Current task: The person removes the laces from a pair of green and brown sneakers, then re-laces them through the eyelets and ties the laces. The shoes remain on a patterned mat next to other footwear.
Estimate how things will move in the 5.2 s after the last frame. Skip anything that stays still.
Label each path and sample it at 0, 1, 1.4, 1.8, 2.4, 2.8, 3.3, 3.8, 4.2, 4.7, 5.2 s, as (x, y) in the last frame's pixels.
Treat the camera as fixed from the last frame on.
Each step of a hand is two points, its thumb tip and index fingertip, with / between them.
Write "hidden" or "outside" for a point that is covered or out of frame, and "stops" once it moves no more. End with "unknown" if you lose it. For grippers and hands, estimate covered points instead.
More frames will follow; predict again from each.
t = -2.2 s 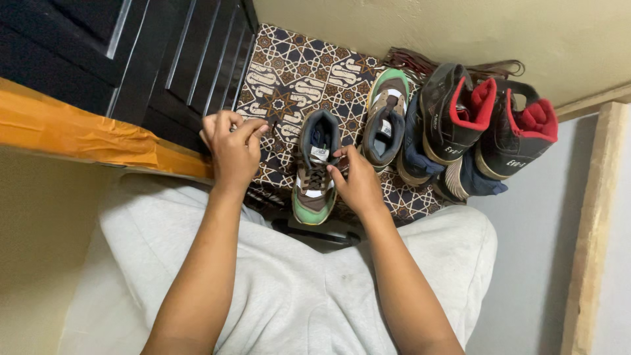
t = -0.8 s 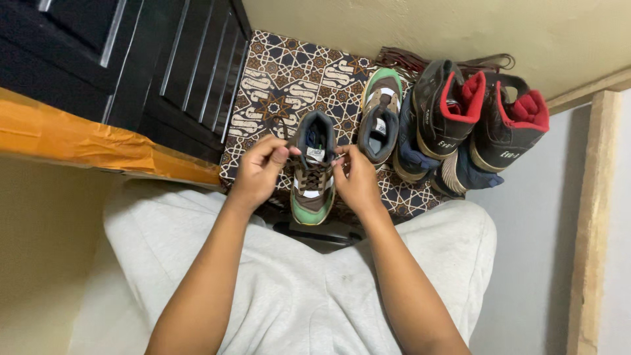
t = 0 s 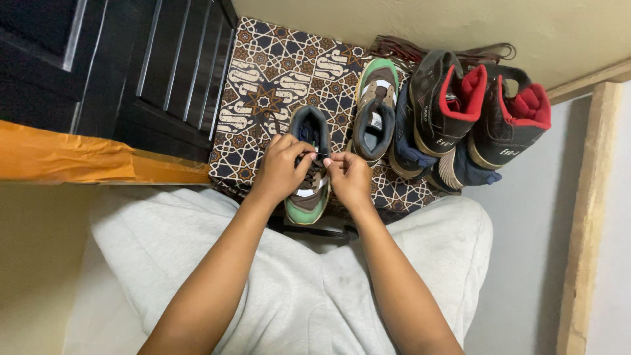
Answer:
left hand: (313, 156)/(312, 152) (315, 158)/(312, 155) (315, 163)/(317, 159) (314, 176)/(305, 143) (309, 179)/(291, 135) (308, 177)/(288, 136) (294, 162)/(278, 137) (274, 154)/(268, 154) (271, 151)/(267, 156) (261, 149)/(262, 151) (294, 193)/(302, 174)
right hand: (326, 159)/(329, 157) (322, 161)/(329, 159) (327, 163)/(330, 162) (328, 165)/(330, 163) (328, 165)/(331, 160) (334, 162)/(336, 167) (376, 154)/(358, 155) (334, 178)/(347, 159) (357, 160)/(355, 167) (356, 152)/(352, 158) (370, 157)/(366, 142)

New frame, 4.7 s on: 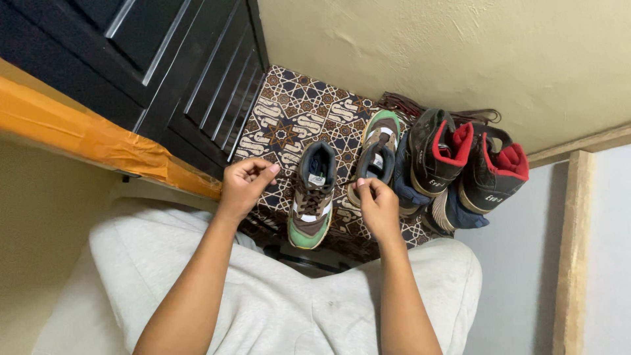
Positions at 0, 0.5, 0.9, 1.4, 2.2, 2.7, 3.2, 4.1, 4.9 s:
green and brown sneaker: (313, 195) (313, 195) (313, 195) (313, 195) (313, 195) (313, 192) (314, 188) (311, 186) (297, 184)
brown shoelace: (313, 196) (318, 198) (325, 196) (327, 199) (320, 185) (316, 185) (311, 187) (270, 100) (270, 100)
left hand: (276, 169)/(276, 170) (303, 208)/(313, 192) (328, 223)/(333, 211) (329, 200)/(333, 193) (312, 173)/(318, 164) (314, 176)/(312, 169) (311, 162)/(312, 156) (292, 149)/(292, 136) (253, 185)/(244, 174)
right hand: (360, 180)/(355, 185) (373, 184)/(371, 171) (350, 206)/(346, 183) (347, 215)/(357, 165) (336, 176)/(336, 170) (324, 173)/(329, 161) (318, 174)/(325, 162) (299, 233)/(297, 243) (298, 221)/(323, 196)

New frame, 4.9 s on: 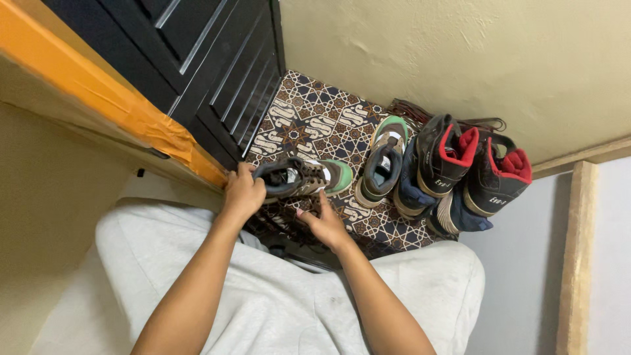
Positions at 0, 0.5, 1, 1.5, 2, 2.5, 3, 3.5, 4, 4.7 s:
green and brown sneaker: (301, 178) (303, 182) (299, 140) (285, 107) (276, 102) (279, 108) stops
green and brown sneaker: (384, 161) (384, 161) (384, 161) (384, 161) (384, 161) (384, 161) (384, 161) (379, 162) (372, 162) (327, 160)
left hand: (259, 177)/(251, 166) (283, 188)/(277, 180) (276, 161)/(271, 151) (287, 141)/(259, 121) (269, 140)/(246, 112) (290, 135)/(283, 111) (336, 168)/(336, 151) (366, 173)/(359, 152) (367, 165)/(372, 145) (345, 189)/(333, 168)
right hand: (300, 214)/(325, 192) (302, 202)/(309, 194) (298, 169)/(309, 156) (292, 127)/(297, 126) (274, 126)/(284, 116) (314, 132)/(319, 125) (363, 157)/(374, 144) (355, 197)/(380, 185) (360, 189)/(380, 192) (358, 188)/(371, 180)

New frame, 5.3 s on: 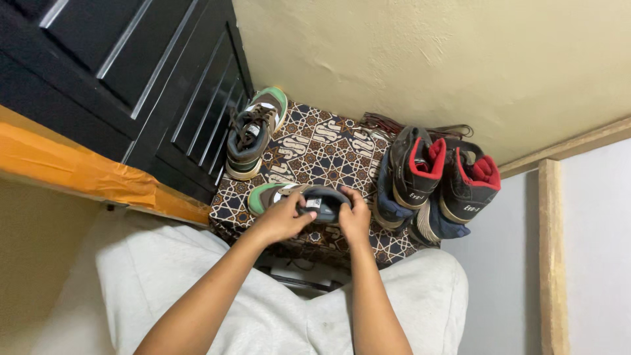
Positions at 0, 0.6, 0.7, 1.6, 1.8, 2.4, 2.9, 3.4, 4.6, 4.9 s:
brown shoelace: hidden hidden hidden hidden hidden hidden (373, 124) (377, 132) (361, 146) (337, 186)
left hand: (312, 217)/(300, 206) (306, 205)/(299, 190) (306, 205)/(300, 189) (299, 193)/(286, 185) (303, 194)/(287, 185) (317, 172)/(308, 149) (354, 123)/(352, 121) (356, 126)/(356, 128) (335, 161)/(334, 158) (316, 222)/(319, 218)
right hand: (346, 204)/(343, 188) (314, 217)/(336, 218) (314, 214)/(337, 216) (309, 201)/(324, 179) (310, 200)/(326, 180) (338, 180)/(337, 173) (353, 173)/(347, 165) (356, 164)/(350, 156) (363, 151)/(342, 144) (344, 165)/(331, 165)

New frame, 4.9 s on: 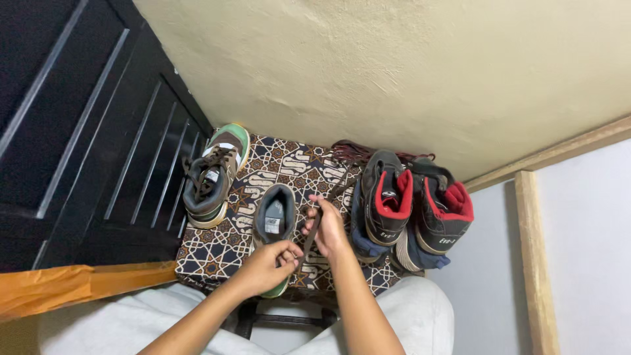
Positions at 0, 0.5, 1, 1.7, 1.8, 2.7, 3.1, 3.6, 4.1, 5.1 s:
brown shoelace: (315, 221) (313, 234) (281, 264) (260, 254) (255, 248) (291, 245) (298, 250) (315, 248) (298, 245) (294, 244)
left hand: (295, 265)/(298, 258) (301, 322)/(307, 316) (274, 247)/(292, 251) (187, 216)/(197, 224) (177, 217)/(187, 225) (287, 248)/(295, 254) (303, 267)/(305, 267) (317, 266)/(320, 250) (279, 250)/(280, 244) (280, 253)/(283, 244)
right hand: (321, 196)/(309, 196) (316, 227)/(302, 233) (287, 288)/(289, 302) (311, 268)/(311, 275) (306, 257)/(307, 260) (291, 239)/(289, 253) (299, 240)/(293, 241) (322, 246)/(322, 237) (296, 253)/(299, 246) (292, 256)/(299, 255)

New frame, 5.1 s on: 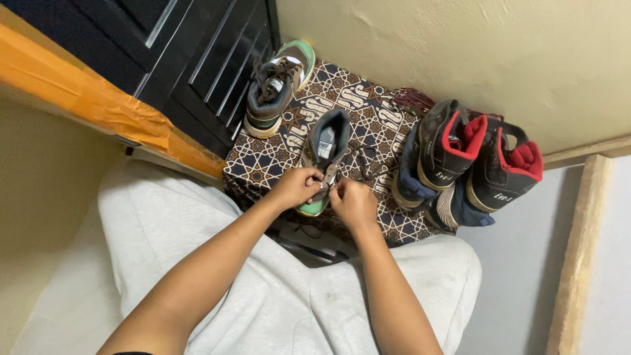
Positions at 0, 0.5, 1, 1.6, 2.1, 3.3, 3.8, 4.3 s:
brown shoelace: (336, 178) (333, 177) (332, 178) (327, 178) (331, 175) (314, 170) (273, 151) (290, 164)
left hand: (320, 186)/(323, 179) (319, 181)/(322, 177) (314, 178)/(322, 172) (319, 179)/(322, 170) (321, 177)/(322, 174) (288, 139)/(293, 140) (188, 92)/(191, 94) (257, 128)/(259, 128)
right hand: (332, 189)/(338, 190) (329, 185)/(335, 187) (327, 183)/(334, 186) (319, 193)/(328, 164) (318, 187)/(335, 170) (313, 195)/(338, 170) (312, 194)/(335, 168) (312, 195)/(332, 168)

